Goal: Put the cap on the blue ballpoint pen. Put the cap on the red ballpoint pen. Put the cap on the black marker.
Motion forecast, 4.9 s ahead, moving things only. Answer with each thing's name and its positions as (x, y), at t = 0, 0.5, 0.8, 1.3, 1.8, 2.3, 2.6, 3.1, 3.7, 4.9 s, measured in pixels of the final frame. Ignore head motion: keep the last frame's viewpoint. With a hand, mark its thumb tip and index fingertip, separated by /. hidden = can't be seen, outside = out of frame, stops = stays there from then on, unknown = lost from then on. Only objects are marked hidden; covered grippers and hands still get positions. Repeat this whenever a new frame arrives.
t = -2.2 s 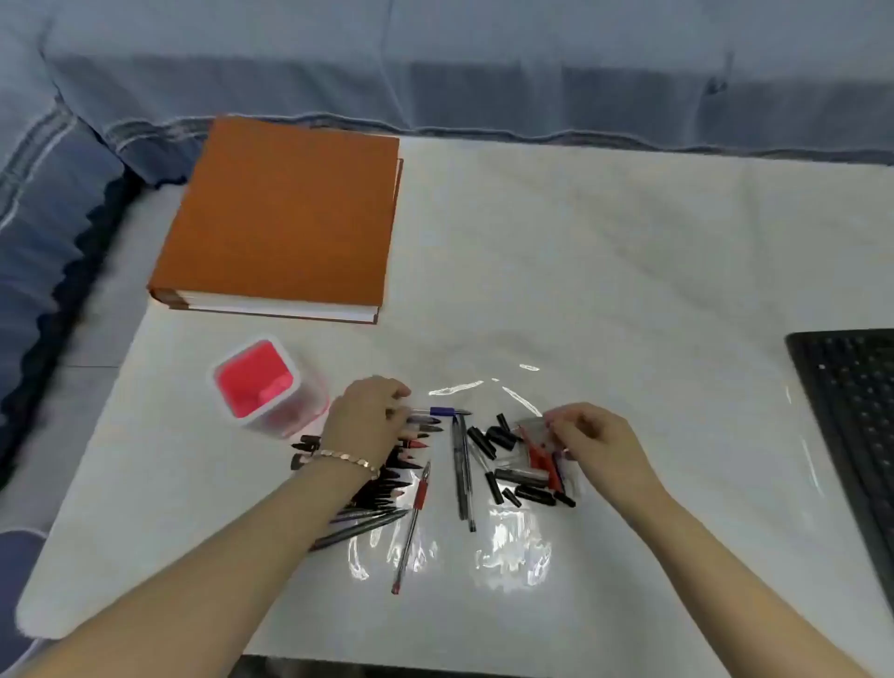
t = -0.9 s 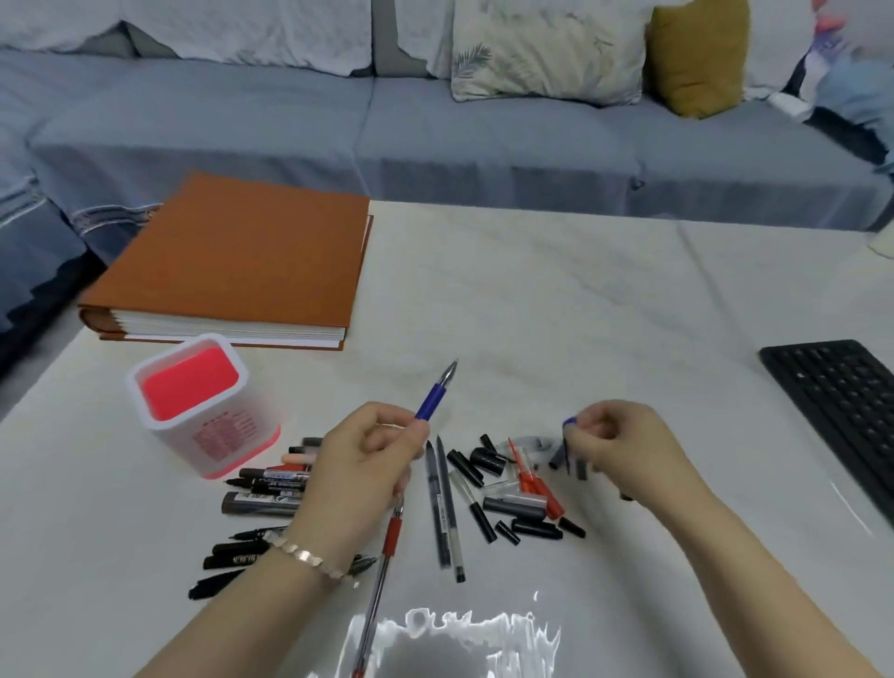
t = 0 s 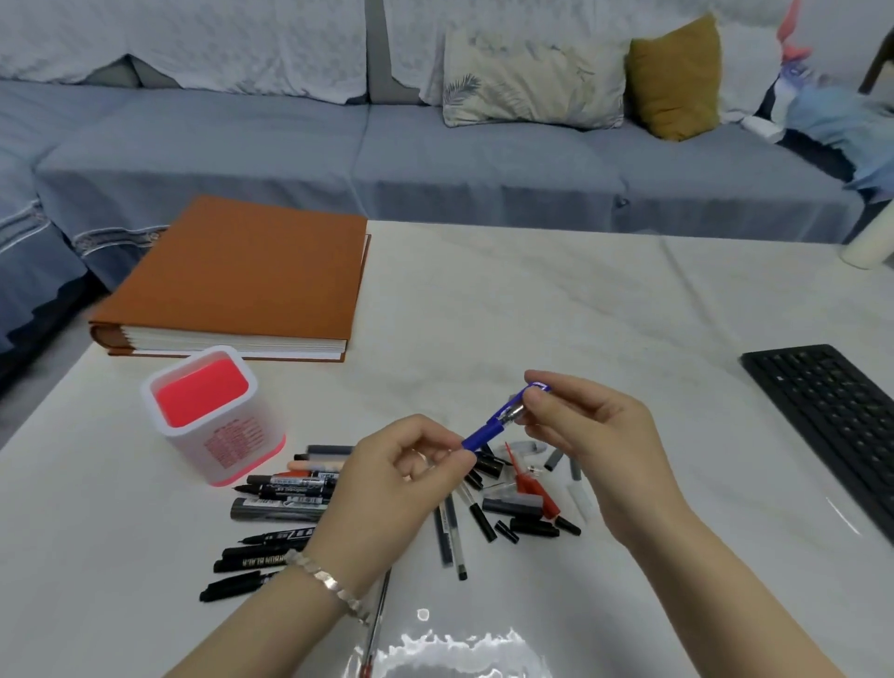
blue ballpoint pen: (461, 449) (452, 448) (384, 394) (385, 418) stops
blue and clear pen cap: (522, 400) (504, 421) (422, 383) (432, 404) stops
red ballpoint pen: (379, 615) (379, 615) (379, 615) (379, 615) (421, 535) (407, 487) (411, 498) (471, 500) (354, 409) (345, 408)
red and clear pen cap: (514, 461) (514, 461) (514, 461) (517, 452) (510, 467) (515, 451) (502, 468) (518, 480) (396, 400) (386, 397)
thick black marker cap: (487, 464) (487, 464) (487, 464) (487, 464) (487, 464) (487, 464) (487, 464) (487, 464) (486, 461) (490, 413)
left hand: (472, 450)/(471, 451) (450, 444)/(453, 454) (379, 385)/(390, 381) (372, 503)/(362, 502) (443, 506)/(421, 515) (434, 480)/(444, 472) (453, 491)/(459, 484) (472, 492)/(481, 506) (349, 416)/(360, 399) (381, 446)/(395, 443)
right hand: (525, 389)/(522, 373) (513, 421)/(502, 407) (515, 448)/(524, 458) (509, 453)/(521, 464) (512, 475)/(517, 484) (505, 452)/(504, 440) (484, 473)/(475, 459) (499, 487)/(495, 477) (490, 456)/(478, 446) (481, 416)/(499, 378)

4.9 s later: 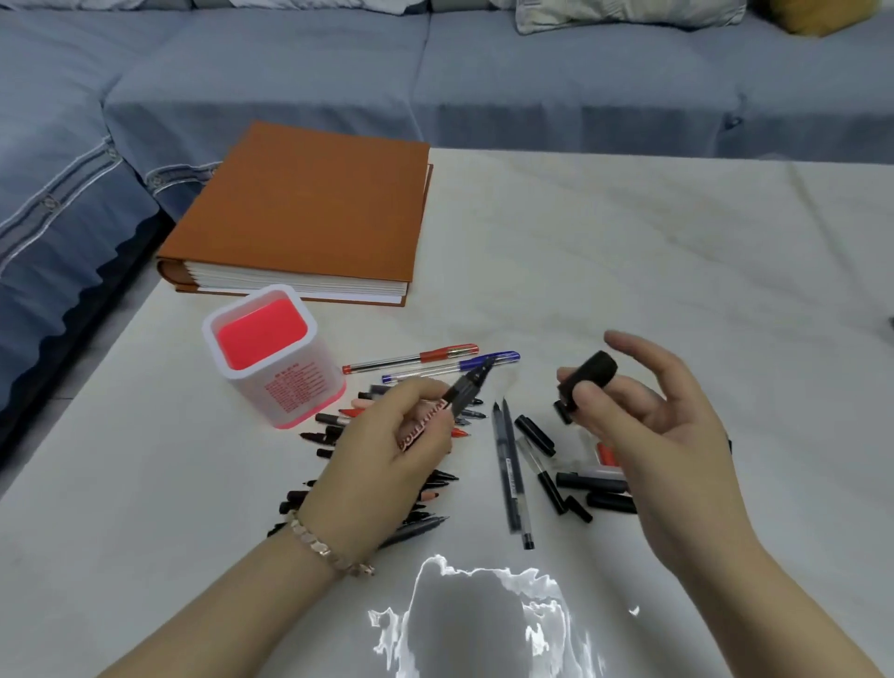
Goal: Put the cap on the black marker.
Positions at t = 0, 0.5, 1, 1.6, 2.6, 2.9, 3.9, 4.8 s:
thick black whiteboard marker: (440, 412) (477, 450) (508, 493) (455, 347) (429, 361) stops
thick black marker cap: (588, 379) (571, 395) (594, 450) (487, 347) stops
slim black marker: hidden hidden hidden hidden (398, 465) (426, 429) (491, 472) (452, 448)
slim black cap with clip: (740, 454) (740, 454) (740, 454) (723, 444) (579, 456) (559, 430) (581, 469) (633, 433)
left hand: (449, 406)/(466, 404) (511, 454)/(534, 434) (557, 456)/(544, 505) (451, 339)/(463, 324) (386, 498)/(383, 477) (438, 432)/(442, 440) (518, 479)/(510, 463) (473, 447)/(489, 435)
right hand: (574, 381)/(603, 336) (560, 398)/(570, 373) (599, 450)/(612, 439) (719, 436)/(702, 410) (573, 450)/(561, 421) (578, 414)/(573, 410) (561, 470)/(560, 455) (610, 422)/(601, 420)

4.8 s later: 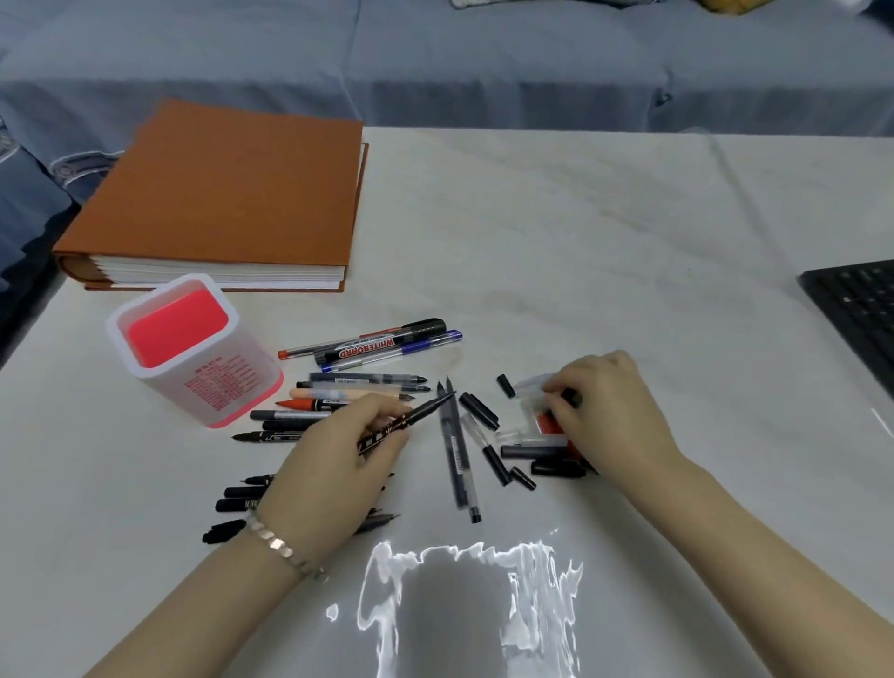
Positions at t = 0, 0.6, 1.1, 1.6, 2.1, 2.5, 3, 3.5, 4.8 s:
slim black marker: (388, 428) (389, 437) (427, 443) (438, 460) (381, 384) (387, 407) (405, 298) (414, 296) (414, 296)
slim black cap with clip: (570, 398) (552, 393) (529, 387) (529, 387) (529, 387) hidden hidden hidden (523, 376)
slim black cap with clip: (479, 410) (506, 387) (498, 425) (487, 454) (310, 347) (310, 408) (356, 299) (367, 288) (367, 288)
slim black twin-tip marker: hidden hidden hidden hidden (346, 476) (346, 476) (346, 476) (357, 449) (421, 417)
left hand: (412, 426)/(425, 412) (414, 440)/(418, 416) (453, 441)/(457, 429) (462, 454)/(470, 464) (361, 354)/(366, 368) (369, 397)/(374, 394) (314, 466)/(315, 443) (353, 443)/(357, 431) (441, 410)/(452, 406)
right hand: (550, 390)/(542, 389) (506, 385)/(492, 381) (488, 428)/(482, 420) (477, 463)/(461, 457) (546, 381)/(526, 374) (441, 437)/(426, 384) (429, 298)/(417, 290) (498, 356)/(479, 342) (517, 371)/(514, 362)

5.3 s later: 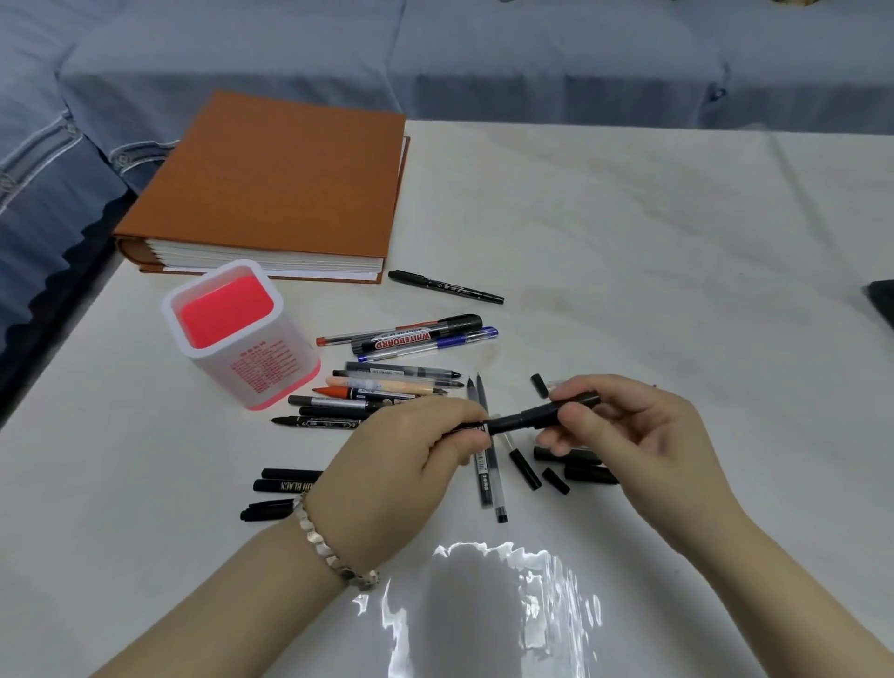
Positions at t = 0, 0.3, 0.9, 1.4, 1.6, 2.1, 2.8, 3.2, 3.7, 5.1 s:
slim black cap with clip: (562, 410) (625, 360) (546, 402) stops
slim black twin-tip marker: (475, 428) (438, 389) (457, 428) (456, 419) (458, 417) (474, 420) (426, 380) (443, 393) (465, 410) (445, 331)
slim black cap with clip: (591, 474) (591, 474) (593, 473) (607, 383) (576, 382) (527, 407) (410, 312) (367, 399) (387, 422) (397, 334)
small black end cap: (556, 481) (556, 481) (556, 481) (556, 481) (556, 481) (556, 481) (551, 477) (570, 428) (586, 395) (501, 327)
left hand: (487, 418)/(500, 430) (455, 383)/(469, 382) (477, 419)/(482, 410) (479, 411)/(492, 411) (481, 410)/(498, 406) (504, 411)/(507, 418) (433, 340)/(445, 341) (420, 407)/(430, 382) (442, 421)/(455, 400) (355, 437)/(361, 405)
right hand: (553, 406)/(542, 400) (625, 351)/(621, 346) (594, 500)/(592, 475) (615, 369)/(595, 378) (582, 363)/(561, 377) (528, 402)/(514, 407) (551, 466)/(558, 471) (559, 433)/(561, 437) (570, 399)/(565, 392) (491, 322)/(488, 330)

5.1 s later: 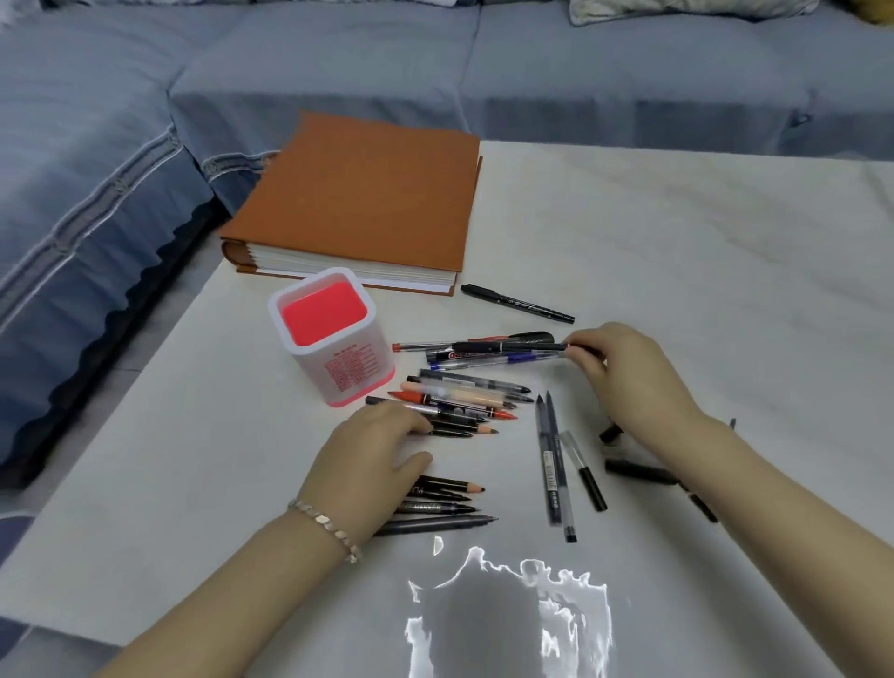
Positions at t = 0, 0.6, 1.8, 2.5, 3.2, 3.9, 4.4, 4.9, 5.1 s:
slim black cap with clip: (612, 433) (612, 433) (674, 434) (678, 449) (659, 472) (449, 353) (482, 430) (485, 446) (491, 454)
slim black twin-tip marker: (520, 347) (503, 374) stops
slim black cap with clip: (476, 347) (458, 369) stops
small black end cap: (576, 347) (552, 381) stops
slim black twin-tip marker: (436, 432) (444, 435) (517, 439) (560, 452) (584, 471) (494, 409) (545, 424) (554, 446) (565, 454)
small black end cap: (613, 406) (613, 406) (613, 406) (613, 406) (613, 406) (610, 401) (671, 424) (678, 441) (671, 449)
left hand: (431, 442)/(436, 412) (410, 478)/(419, 452) (538, 438)/(548, 437) (594, 455)/(597, 456) (604, 476)/(617, 473) (477, 373)/(483, 379) (516, 430)/(543, 413) (528, 450)/(548, 441) (532, 459)/(557, 457)
right hand: (566, 341)/(561, 348) (648, 432)/(628, 426) (665, 430)/(660, 423) (669, 439)/(660, 439) (631, 479)/(636, 471) (609, 393)/(614, 390) (660, 417)/(649, 415) (656, 441)/(655, 433) (646, 449)/(647, 440)

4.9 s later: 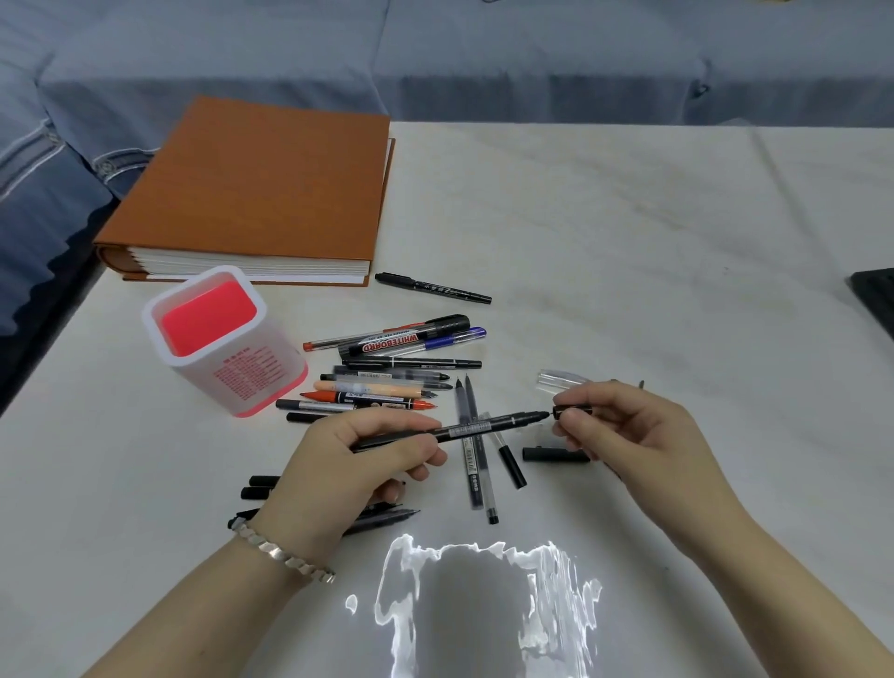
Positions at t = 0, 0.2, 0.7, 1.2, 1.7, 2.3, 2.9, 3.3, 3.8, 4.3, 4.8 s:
slim black cap with clip: (383, 440) (388, 448) (387, 459) (407, 481) hidden hidden hidden hidden hidden hidden hidden
slim black twin-tip marker: (416, 362) (416, 362) (416, 362) (416, 362) (416, 362) (416, 362) (416, 362) (447, 345) (489, 403) (431, 422) (456, 404)
small black end cap: (471, 363) (471, 363) (471, 363) (471, 363) (471, 363) (471, 363) (471, 363) (494, 322) (528, 377) (543, 380) (518, 385)
slim black twin-tip marker: (455, 431) (465, 438) (470, 444) (466, 473) (450, 460) (438, 430) (413, 349) (420, 345) (455, 394) (401, 418) (452, 438)
small black end cap: (570, 411) (563, 420) (557, 428) (531, 463) (475, 454) (479, 426) (550, 394) hidden hidden hidden hidden
left hand: (431, 438)/(446, 427) (436, 447)/(454, 443) (460, 458)/(462, 445) (471, 485)/(466, 474) (464, 447)/(465, 471) (466, 421)/(469, 427) (418, 340)/(419, 338) (428, 339)/(436, 331) (487, 400)/(495, 408) (433, 416)/(440, 395) (471, 420)/(481, 419)
right hand: (556, 413)/(551, 406) (547, 422)/(542, 414) (542, 425)/(530, 427) (522, 462)/(510, 466) (471, 459)/(461, 451) (482, 424)/(467, 423) (523, 399)/(514, 399) (533, 382)/(527, 382) (524, 361)/(510, 381) (537, 364)/(525, 375) (521, 366)/(509, 374)

